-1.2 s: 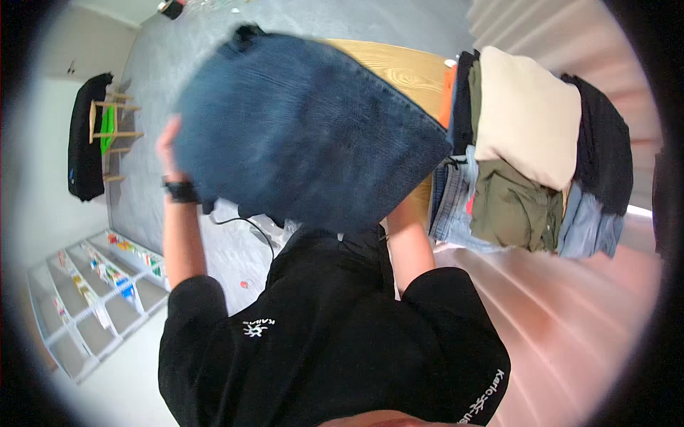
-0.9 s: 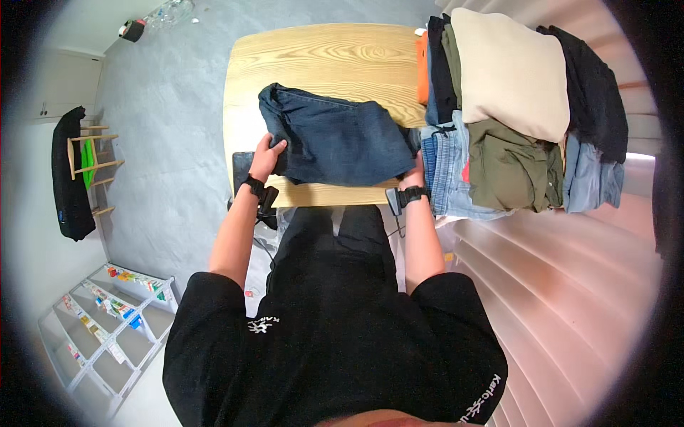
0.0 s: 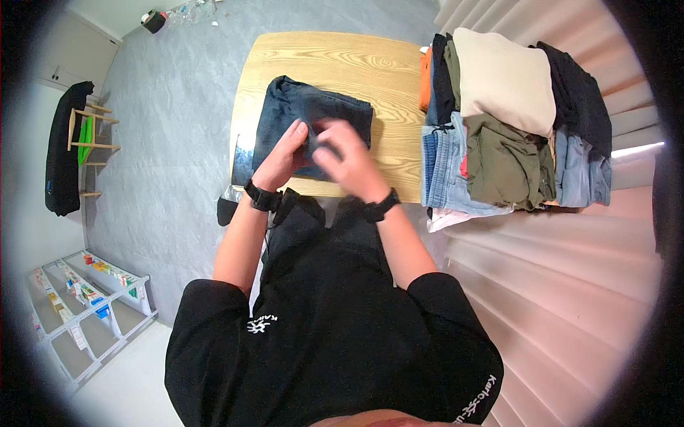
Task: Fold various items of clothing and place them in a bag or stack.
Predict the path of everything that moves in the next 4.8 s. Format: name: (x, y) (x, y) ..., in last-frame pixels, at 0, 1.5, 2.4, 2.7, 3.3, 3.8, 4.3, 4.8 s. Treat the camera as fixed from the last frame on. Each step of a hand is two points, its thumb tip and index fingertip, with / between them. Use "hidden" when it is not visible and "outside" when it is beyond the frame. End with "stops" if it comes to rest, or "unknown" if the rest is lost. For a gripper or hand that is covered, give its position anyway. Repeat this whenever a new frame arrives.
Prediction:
dark blue jeans: (313, 120) (274, 120) (330, 137) (331, 136) (335, 139) (345, 141) stops
left hand: (303, 129)/(318, 128) (157, 120)/(171, 111) (176, 146)/(175, 153) (175, 145)/(174, 152) (181, 149)/(181, 144) (265, 280)/(264, 285) unknown
right hand: (327, 150)/(331, 138) (346, 132)/(354, 130) (471, 138)/(486, 141) (471, 140)/(487, 147) (469, 156)/(482, 156) (380, 281)/(378, 278) (384, 301)/(384, 297) (389, 298)/(390, 294)

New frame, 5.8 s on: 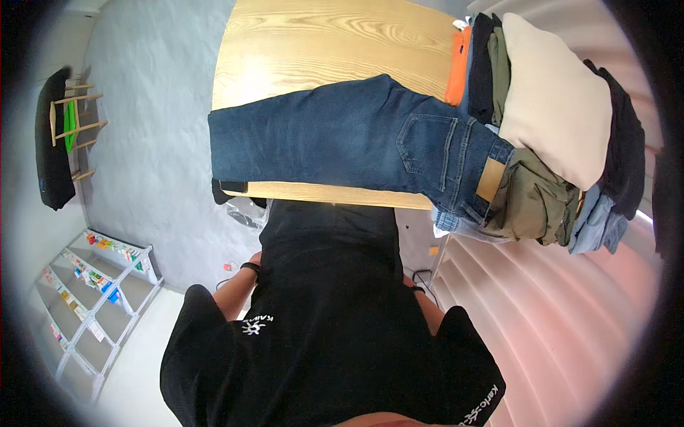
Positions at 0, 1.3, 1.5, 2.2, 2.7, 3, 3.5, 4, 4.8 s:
dark blue jeans: (353, 133) (353, 130) (354, 128) (348, 134) (391, 91) stops
right hand: (392, 279)/(393, 270) (484, 213)/(480, 190) (488, 208)/(485, 188) (578, 121)/(584, 109) (554, 71)/(562, 67) (416, 142)/(421, 122) (365, 171)/(384, 139) stops

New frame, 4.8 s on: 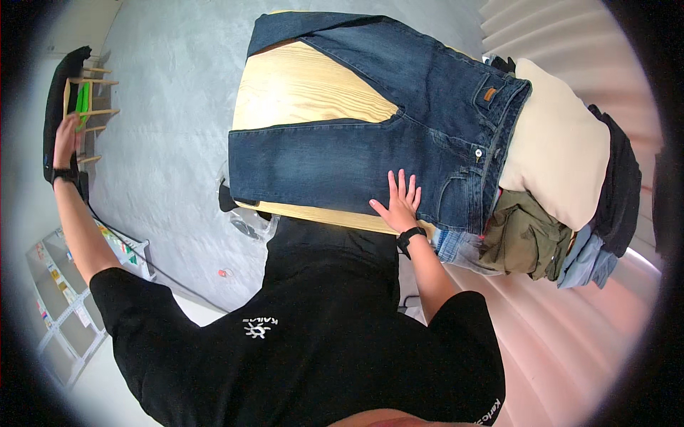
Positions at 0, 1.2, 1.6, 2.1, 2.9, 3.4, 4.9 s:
dark blue jeans: (406, 126) (406, 126) (406, 126) (401, 125) (400, 131) (399, 129) (396, 141)
left hand: (78, 119)/(82, 118) (105, 51)/(111, 45) (261, 75)/(268, 60) (234, 38)/(232, 38) (267, 82)/(273, 56) (260, 87)/(274, 56) (259, 84)/(268, 68)

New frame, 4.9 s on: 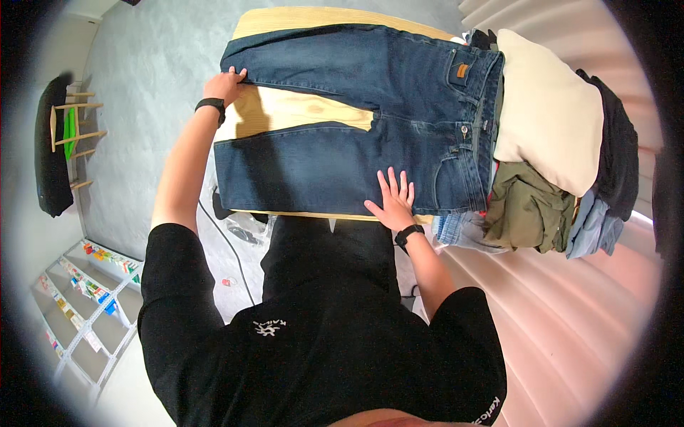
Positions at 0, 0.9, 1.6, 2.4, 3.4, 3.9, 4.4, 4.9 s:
dark blue jeans: (383, 126) (377, 134) (367, 144) (359, 164) (336, 151) (345, 121) (353, 138) (357, 143)
left hand: (239, 86)/(246, 70) (216, 188)/(237, 188) (162, 195)/(164, 190) (158, 202)/(148, 179) (124, 125)/(125, 123) (146, 125)/(150, 120) (211, 119)/(217, 98) (205, 98)/(207, 93)

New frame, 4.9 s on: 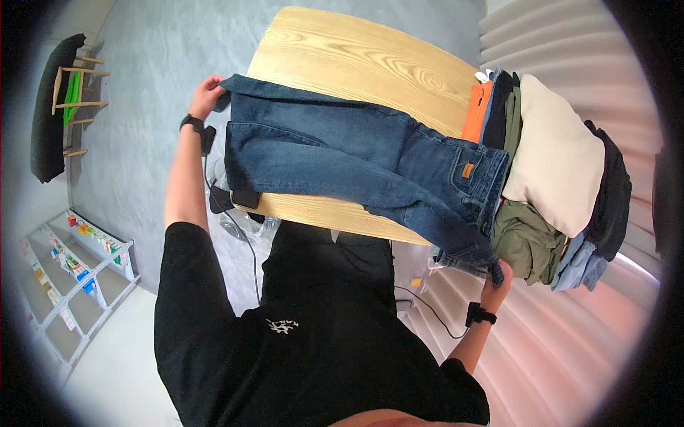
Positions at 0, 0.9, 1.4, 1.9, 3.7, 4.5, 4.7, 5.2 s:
left hand: (224, 87)/(227, 82) (234, 95)/(241, 83) (237, 75)/(233, 81) (217, 87)/(228, 78) (235, 137)/(245, 99) (243, 113)/(253, 99) (214, 106)/(221, 95) (166, 95)/(165, 100)
right hand: (491, 270)/(499, 264) (490, 263)/(499, 259) (490, 263)/(498, 259) (491, 262)/(499, 258) (519, 211)/(521, 208) (516, 214)/(520, 212) stops

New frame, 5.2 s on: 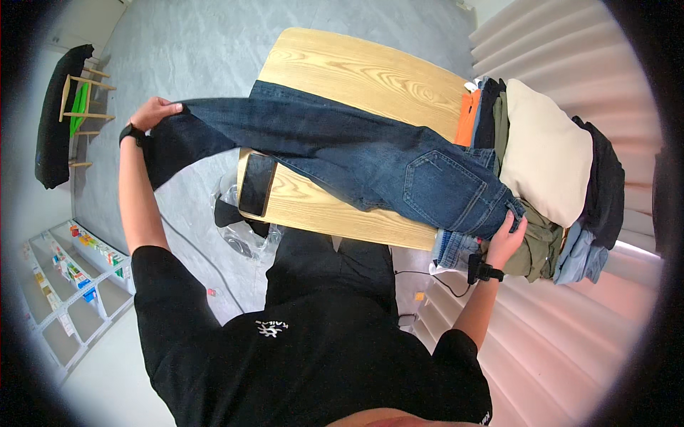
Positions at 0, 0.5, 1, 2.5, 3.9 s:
dark blue jeans: (358, 155) (371, 153) (373, 157) (410, 145) (413, 163)
left hand: (179, 106)/(177, 110) (234, 127)/(241, 105) (241, 135)/(246, 109) (260, 90)/(254, 97) (217, 102)/(222, 104)
right hand: (513, 212)/(518, 210) (510, 205)/(513, 207) (475, 196)/(479, 188) (569, 213)/(573, 216) (577, 215)/(572, 226)

